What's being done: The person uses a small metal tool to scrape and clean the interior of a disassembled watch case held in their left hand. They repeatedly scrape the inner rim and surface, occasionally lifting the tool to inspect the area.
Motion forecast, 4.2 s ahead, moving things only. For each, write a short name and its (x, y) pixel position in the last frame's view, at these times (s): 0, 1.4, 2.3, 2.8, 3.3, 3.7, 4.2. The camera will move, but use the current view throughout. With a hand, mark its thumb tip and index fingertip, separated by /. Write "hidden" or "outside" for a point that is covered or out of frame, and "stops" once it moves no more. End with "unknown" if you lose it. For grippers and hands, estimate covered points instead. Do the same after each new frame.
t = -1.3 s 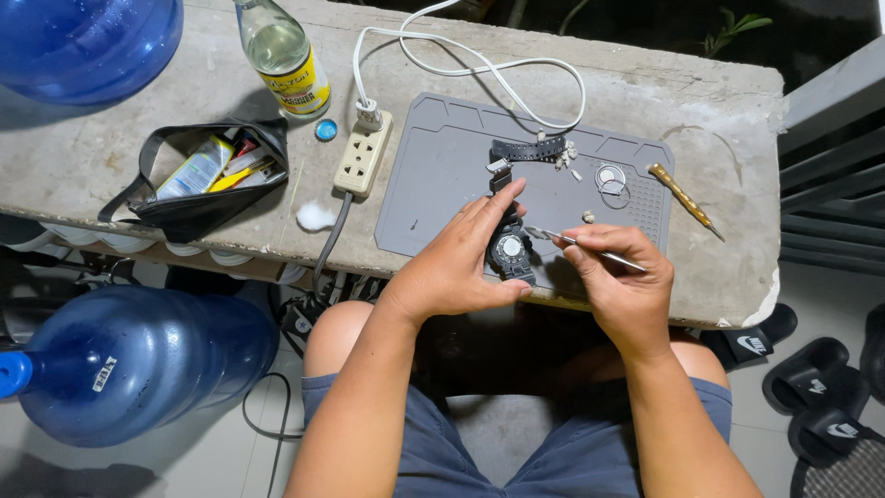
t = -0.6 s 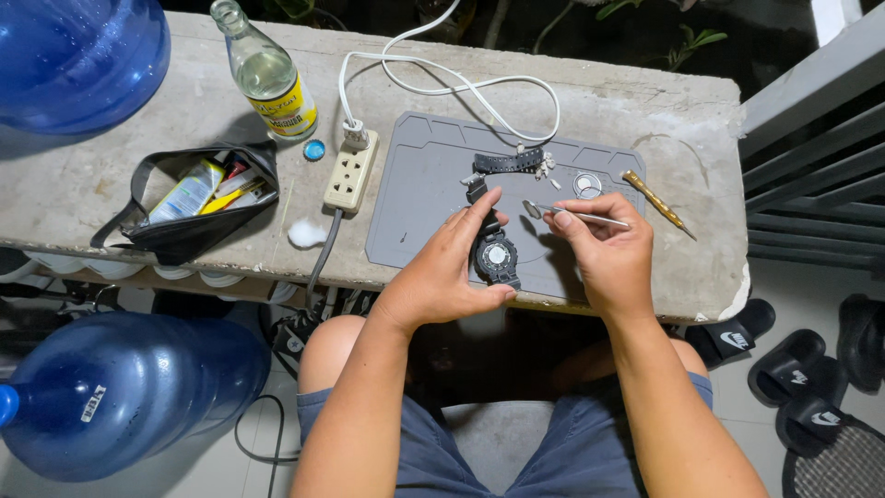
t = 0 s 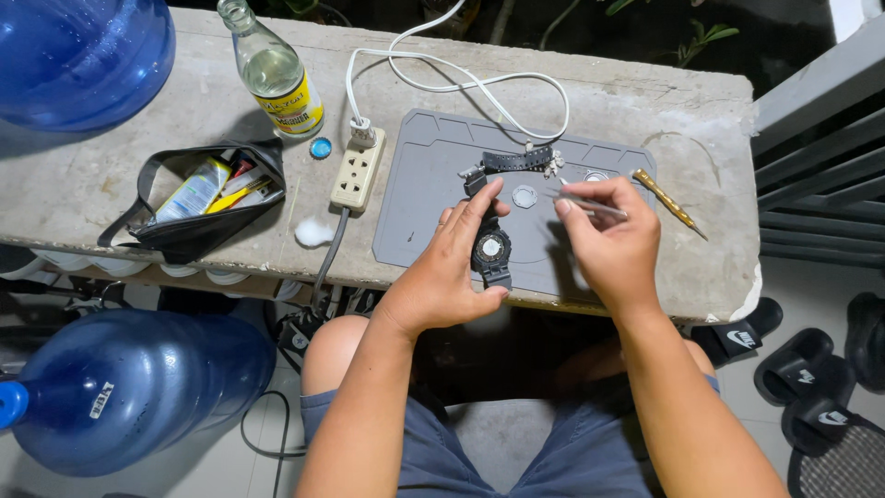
metal tweezers: (586, 205) (546, 237) (547, 237) (547, 236) (557, 233) (572, 230) (552, 247)
left hand: (499, 294)/(497, 180) (504, 293)/(498, 177) (501, 292)/(497, 175) (502, 291)/(496, 176) (501, 289)/(490, 173) (515, 270)/(467, 162) (516, 284)/(479, 171)
right hand: (564, 202)/(572, 190) (521, 244)/(534, 234) (522, 240)/(535, 230) (522, 242)/(535, 232) (532, 235)/(546, 228) (552, 231)/(557, 227) (532, 247)/(530, 238)

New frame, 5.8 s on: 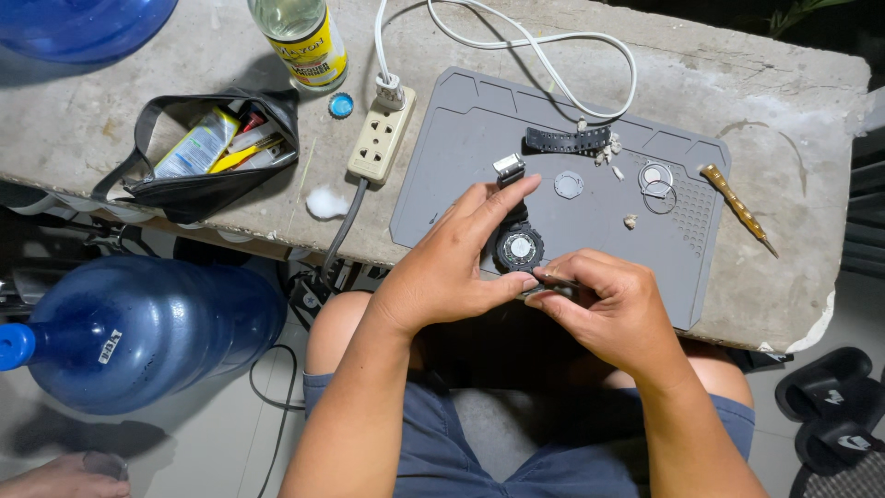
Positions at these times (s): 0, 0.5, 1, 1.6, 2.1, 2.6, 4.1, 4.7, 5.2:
black wristwatch case with buckle strap: (520, 249) (523, 251) (522, 250) (522, 251) (520, 249) (527, 256) (530, 257) (528, 281) (533, 274)
metal tweezers: (555, 282) (553, 293) (641, 253) (603, 263) (593, 280) (595, 285) (582, 282) (575, 293) (595, 279)
left hand: (526, 287)/(531, 178) (538, 307)/(535, 193) (542, 322)/(534, 176) (533, 315)/(522, 179) (537, 313)/(517, 181) (543, 329)/(530, 175) (548, 326)/(544, 183) (548, 336)/(538, 210) (551, 330)/(544, 197)
right hand: (532, 295)/(546, 294) (535, 305)/(537, 294) (639, 250)/(601, 222) (574, 267)/(589, 255) (560, 276)/(583, 277) (561, 279)/(582, 284) (548, 275)/(569, 280) (552, 297)/(565, 287) (576, 281)/(577, 265)

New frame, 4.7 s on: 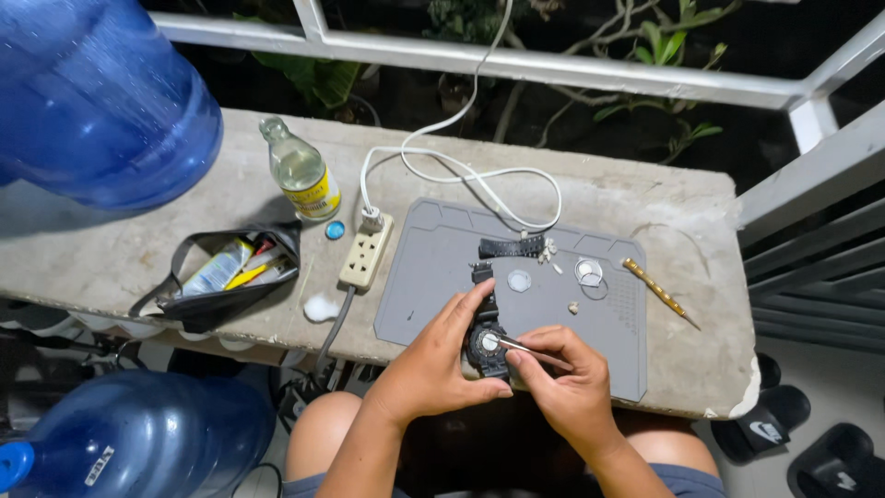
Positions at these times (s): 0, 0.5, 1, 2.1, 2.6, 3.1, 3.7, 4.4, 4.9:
black wristwatch case with buckle strap: (488, 342) (491, 335) (489, 327) (495, 322) stops
metal tweezers: (532, 353) (546, 338) (560, 331) (578, 319) (575, 323) (576, 321) (567, 330) stops
left hand: (509, 388)/(492, 283) (510, 383)/(495, 272) (508, 375)/(494, 269) (503, 356)/(493, 262) (514, 357)/(495, 259) (519, 363)/(497, 255) stops
right hand: (514, 357)/(523, 348) (531, 341)/(531, 328) (549, 332)/(544, 322) (567, 323)/(572, 312) (556, 327)/(564, 316) (554, 326)/(564, 314) (542, 330)/(551, 327) (536, 333)/(546, 330) (535, 334)/(544, 330)

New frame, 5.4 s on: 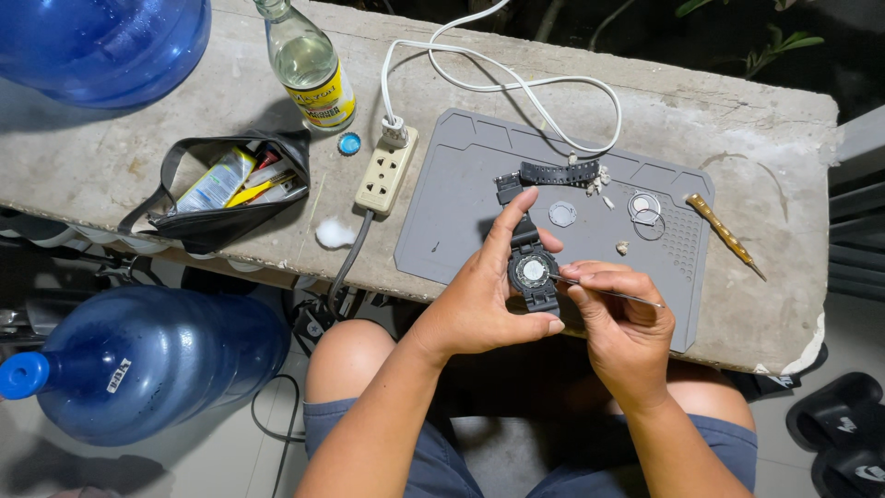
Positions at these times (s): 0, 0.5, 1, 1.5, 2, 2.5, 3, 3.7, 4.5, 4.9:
left hand: (556, 324)/(532, 190) (553, 322)/(531, 190) (555, 322)/(533, 192) (553, 322)/(532, 192) (553, 320)/(536, 192) (545, 321)/(544, 197) (550, 327)/(551, 198) (552, 317)/(542, 194) stops
right hand: (573, 290)/(587, 287) (574, 294)/(588, 289) (573, 293)/(587, 287) (573, 291)/(586, 286) (575, 290)/(589, 284) (574, 290)/(586, 284) (590, 278)/(597, 273) (573, 291)/(583, 283) (568, 297)/(579, 289) (567, 295)/(578, 288)

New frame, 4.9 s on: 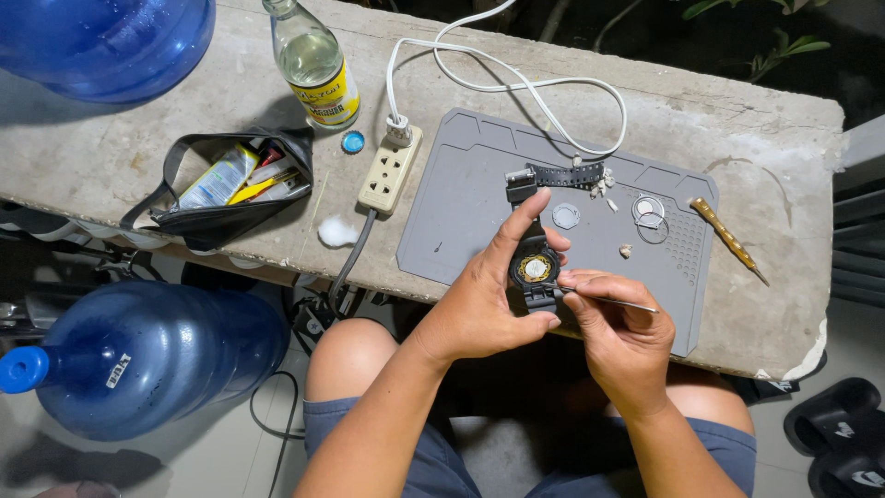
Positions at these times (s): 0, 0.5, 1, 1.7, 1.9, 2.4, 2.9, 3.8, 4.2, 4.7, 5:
left hand: (547, 318)/(545, 195) (556, 322)/(538, 191) (558, 320)/(539, 191) (551, 314)/(553, 196) (548, 313)/(554, 196) (554, 312)/(550, 194) (562, 316)/(542, 188) (555, 315)/(532, 186) (557, 313)/(525, 184) (556, 316)/(517, 185) (558, 321)/(527, 188)
right hand: (569, 298)/(581, 291) (569, 299)/(581, 292) (572, 295)/(583, 286) (563, 285)/(567, 275) (562, 285)/(566, 279) (558, 289)/(565, 280) (558, 292)/(567, 281) (570, 290)/(580, 283) (566, 292)/(576, 285) (565, 302)/(582, 289) (563, 303)/(570, 291)

